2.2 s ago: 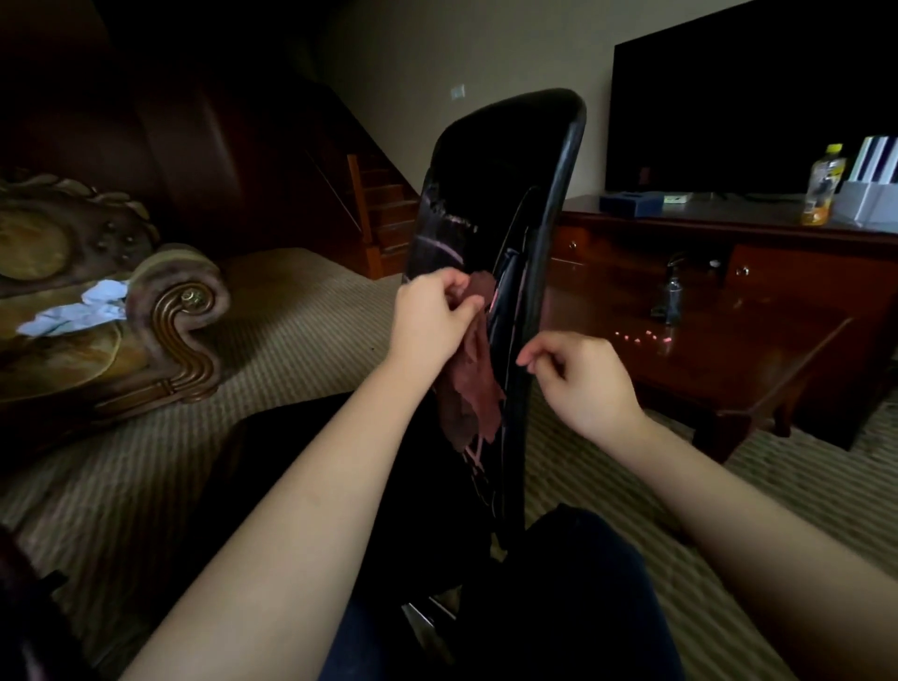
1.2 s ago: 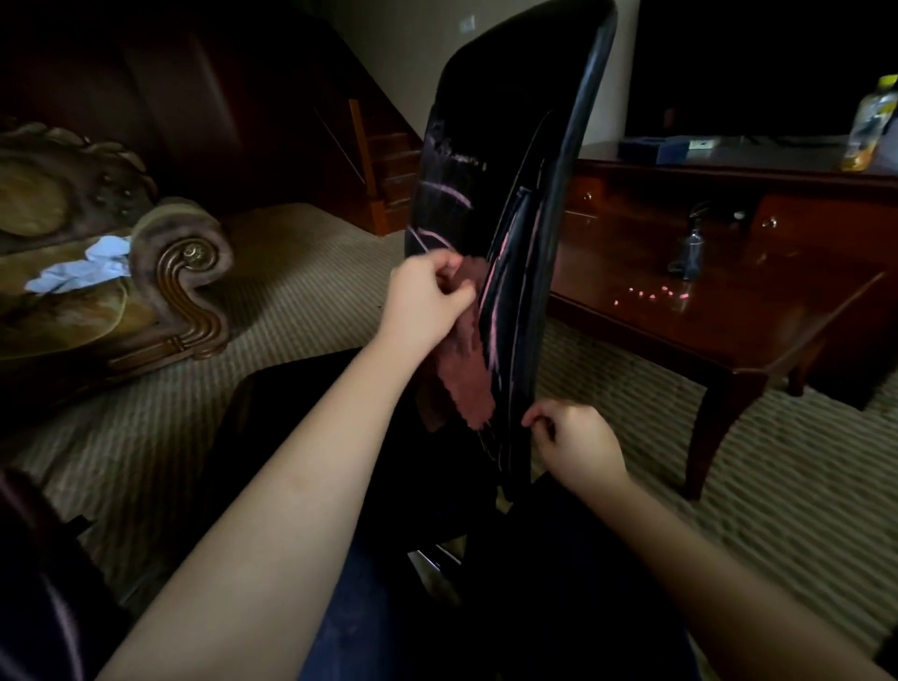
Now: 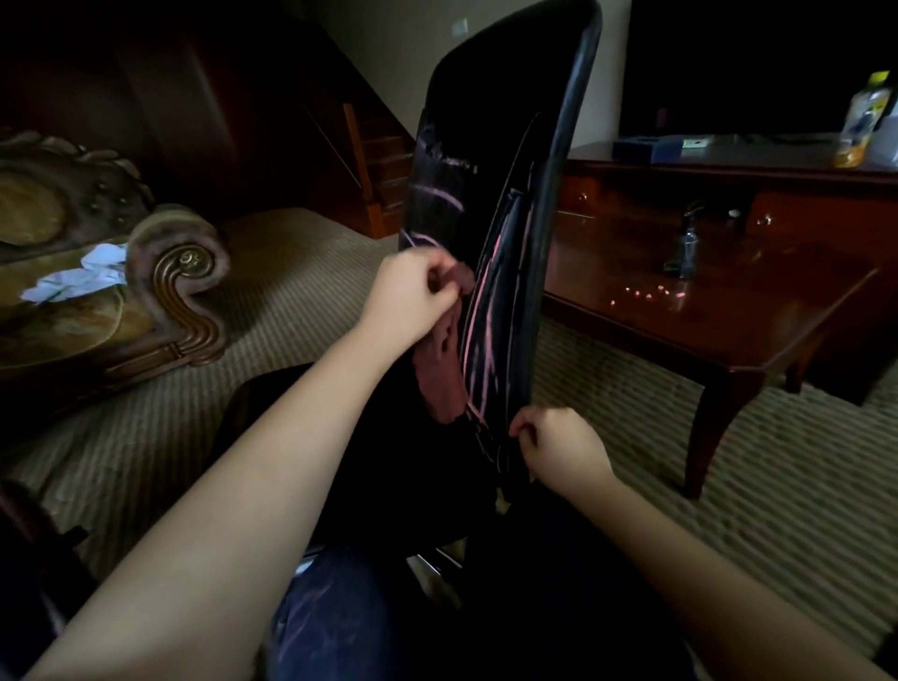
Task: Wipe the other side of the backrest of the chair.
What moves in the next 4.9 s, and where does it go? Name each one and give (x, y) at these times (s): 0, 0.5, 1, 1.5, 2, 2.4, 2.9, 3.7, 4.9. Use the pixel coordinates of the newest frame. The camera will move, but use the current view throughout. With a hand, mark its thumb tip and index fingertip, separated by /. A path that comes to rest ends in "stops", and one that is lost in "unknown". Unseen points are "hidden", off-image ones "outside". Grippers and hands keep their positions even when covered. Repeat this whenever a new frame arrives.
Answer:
reddish-brown cleaning cloth: (441, 354) (450, 391) (452, 412) (458, 442) (463, 442) (463, 468) (463, 467) (483, 473) (506, 471)
left hand: (450, 285)/(456, 278) (445, 329)/(447, 317) (446, 359)/(449, 350) (450, 402)/(448, 389) (450, 396)/(445, 381) (461, 418)/(453, 406) (464, 418)/(452, 412) (494, 447)/(483, 438) (506, 452)/(498, 442)
right hand: (527, 427)/(509, 430) (523, 429)/(505, 432) (519, 428)/(502, 432) (522, 429)/(507, 434) (523, 430)/(506, 434) (530, 428)/(515, 431) (533, 429)/(518, 433) (540, 428)/(523, 430) (572, 428)/(566, 429)

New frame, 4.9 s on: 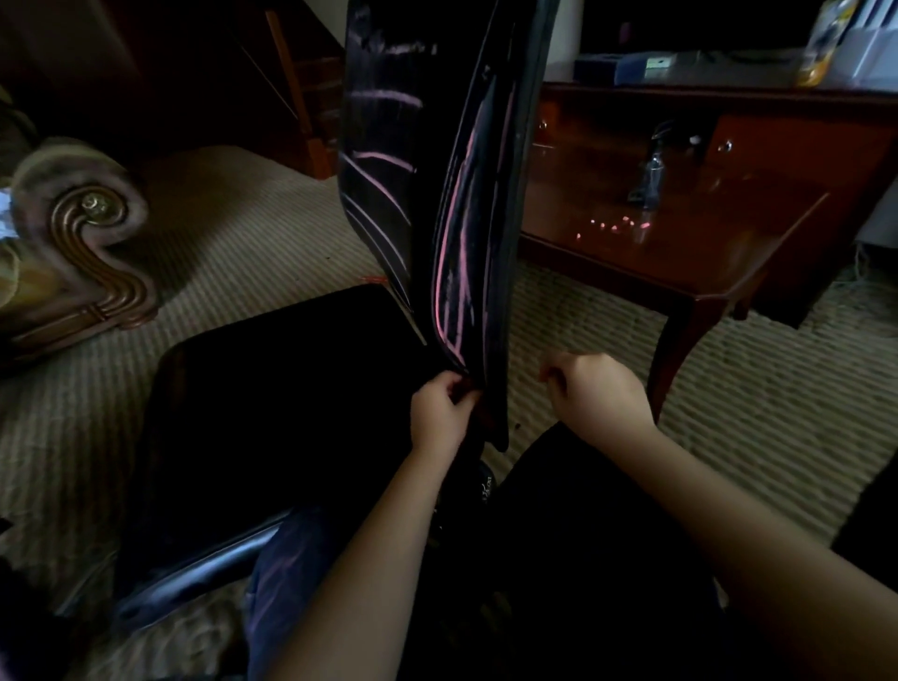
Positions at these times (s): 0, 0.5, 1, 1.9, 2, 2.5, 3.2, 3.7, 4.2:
reddish-brown cleaning cloth: (480, 416) (476, 421) (472, 426) hidden hidden hidden (489, 386) (494, 380) (498, 377)
left hand: (479, 397)/(469, 387) (475, 414)/(469, 406) (464, 408)/(453, 401) (489, 442)/(490, 447) (495, 464)/(500, 470) (475, 420)/(480, 427) (482, 370)/(473, 367) (478, 353)/(468, 349) (480, 344)/(475, 335)
right hand: (551, 366)/(543, 368) (527, 410)/(516, 412) (528, 417)/(515, 423) (517, 417)/(503, 418) (519, 416)/(506, 418) (515, 420)/(503, 421) (515, 414)/(506, 415) (521, 409)/(510, 407) (521, 409)/(509, 409)

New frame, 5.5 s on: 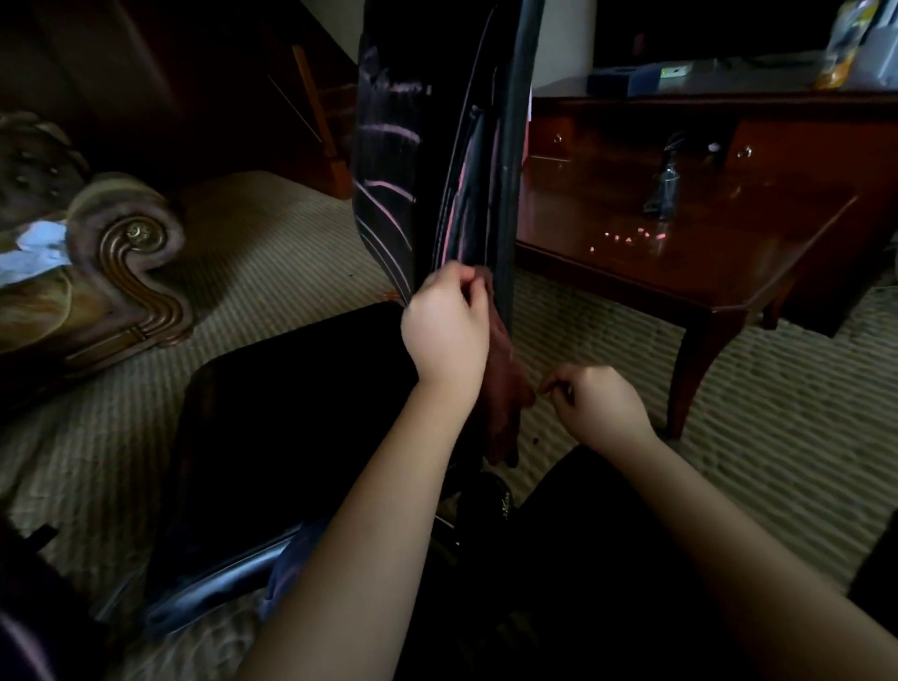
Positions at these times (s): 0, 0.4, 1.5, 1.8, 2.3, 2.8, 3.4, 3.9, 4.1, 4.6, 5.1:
reddish-brown cleaning cloth: (502, 372) (501, 358) (513, 296) (505, 237) (503, 218) (520, 208) (528, 265) (544, 235) (521, 230) (506, 318) (497, 339)
left hand: (477, 277)/(471, 281) (476, 262)/(471, 265) (477, 182)/(476, 187) (478, 100)/(474, 106) (476, 69)/(472, 72) (508, 57)/(497, 55) (532, 165)/(539, 153) (427, 157)/(431, 126) (390, 214)/(410, 200) (424, 294)/(422, 296) (445, 330)/(441, 302)
right hand: (556, 383)/(541, 385) (560, 383)/(543, 388) (570, 384)/(551, 386) (567, 384)/(550, 386) (567, 387)/(547, 389) (564, 385)/(543, 387) (568, 325)/(562, 304) (534, 80)/(554, 39) (476, 149)/(493, 133) (484, 238)/(513, 228) (456, 270)/(477, 256)

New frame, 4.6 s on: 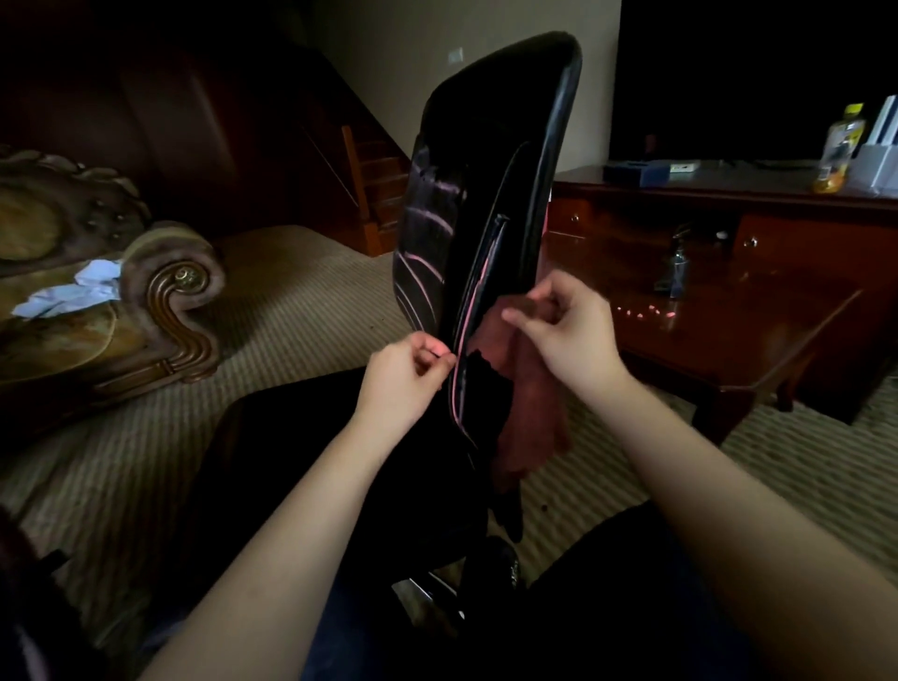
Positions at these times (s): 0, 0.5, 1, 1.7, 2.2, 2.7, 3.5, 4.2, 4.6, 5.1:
reddish-brown cleaning cloth: (522, 386) (513, 404) (458, 394) (477, 354) (479, 376) (486, 353) (489, 386) (486, 356) (491, 367) (490, 407)
left hand: (450, 359)/(449, 361) (467, 392)/(465, 367) (445, 298)/(445, 304) (481, 235)/(480, 231) (466, 294)/(469, 266) (490, 223)/(479, 226) (468, 273)/(465, 277) (483, 228)/(478, 235) (475, 250)/(468, 256) (462, 301)/(458, 307)
right hand: (506, 315)/(532, 309) (481, 342)/(500, 331) (502, 299)/(524, 299) (532, 317)/(543, 332) (549, 411)/(554, 427) (552, 433)/(552, 441) (553, 441)/(555, 451) stops

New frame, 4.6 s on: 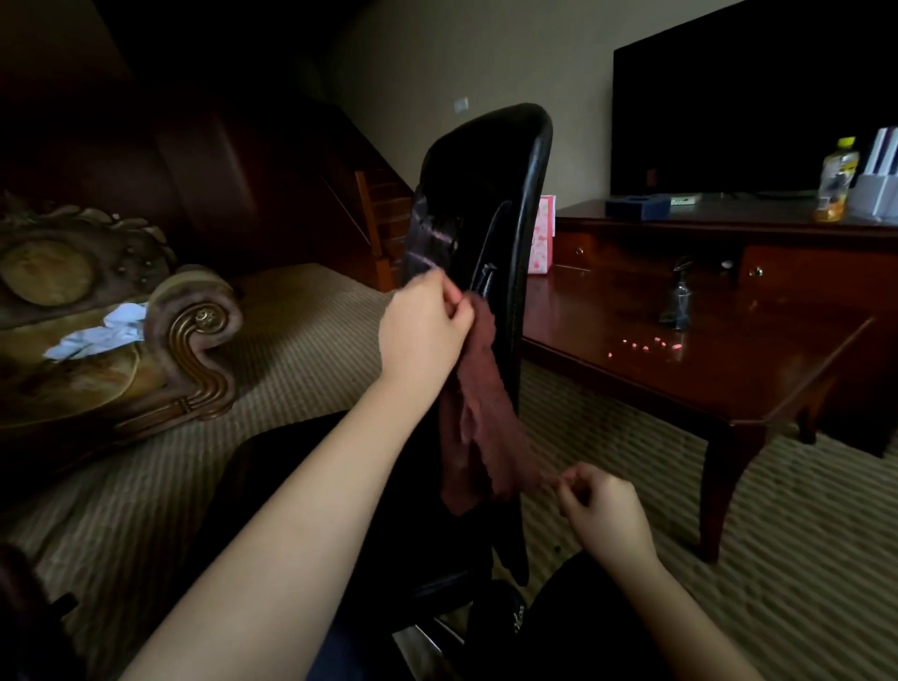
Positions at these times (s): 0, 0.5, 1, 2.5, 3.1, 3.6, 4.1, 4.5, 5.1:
reddish-brown cleaning cloth: (483, 410) (483, 450) (484, 464) (468, 483) (473, 525) (463, 501) (450, 528) (445, 477) (450, 487)
left hand: (464, 299)/(457, 305) (454, 346)/(450, 353) (455, 363)/(448, 372) (451, 394)/(443, 401) (472, 462)/(461, 469) (445, 422)/(438, 432) (435, 460)/(428, 471) (439, 391)/(433, 404) (443, 395)/(435, 405)
right hand: (555, 483)/(556, 494) (555, 484)/(555, 494) (552, 483)/(553, 493) (546, 480)/(547, 489) (537, 481)/(540, 492) (537, 478)/(542, 491) (534, 478)/(537, 489) (527, 477)/(534, 491) (534, 482)/(539, 494)

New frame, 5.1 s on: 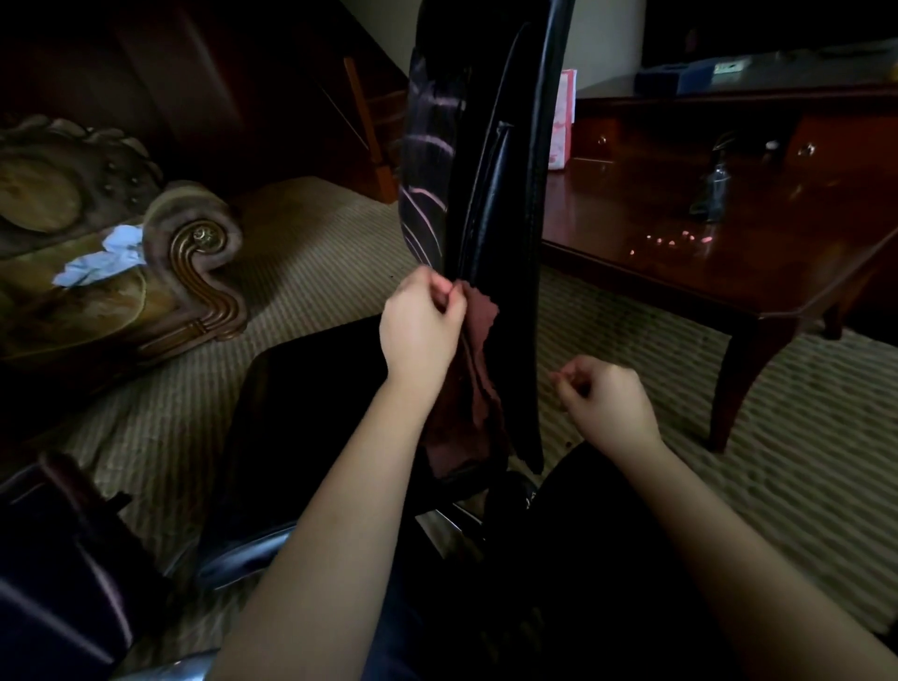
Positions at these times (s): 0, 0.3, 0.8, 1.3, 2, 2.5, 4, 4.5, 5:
reddish-brown cleaning cloth: (464, 382) (477, 413) (481, 425) (486, 420) (488, 449) (470, 400) (489, 472) (485, 431) (474, 453)
left hand: (453, 287)/(445, 298) (461, 348)/(450, 351) (465, 357)/(457, 365) (462, 355)/(455, 364) (485, 397)/(478, 401) (449, 336)/(440, 352) (481, 446)/(476, 443) (475, 407)/(471, 407) (457, 441)/(454, 435)
right hand: (553, 376)/(557, 387) (555, 375)/(562, 388) (553, 376)/(559, 387) (551, 376)/(557, 387) (519, 391)/(523, 386) (469, 365)/(486, 379) (509, 411)/(519, 407) (498, 387)/(506, 396) (490, 466)/(485, 452)

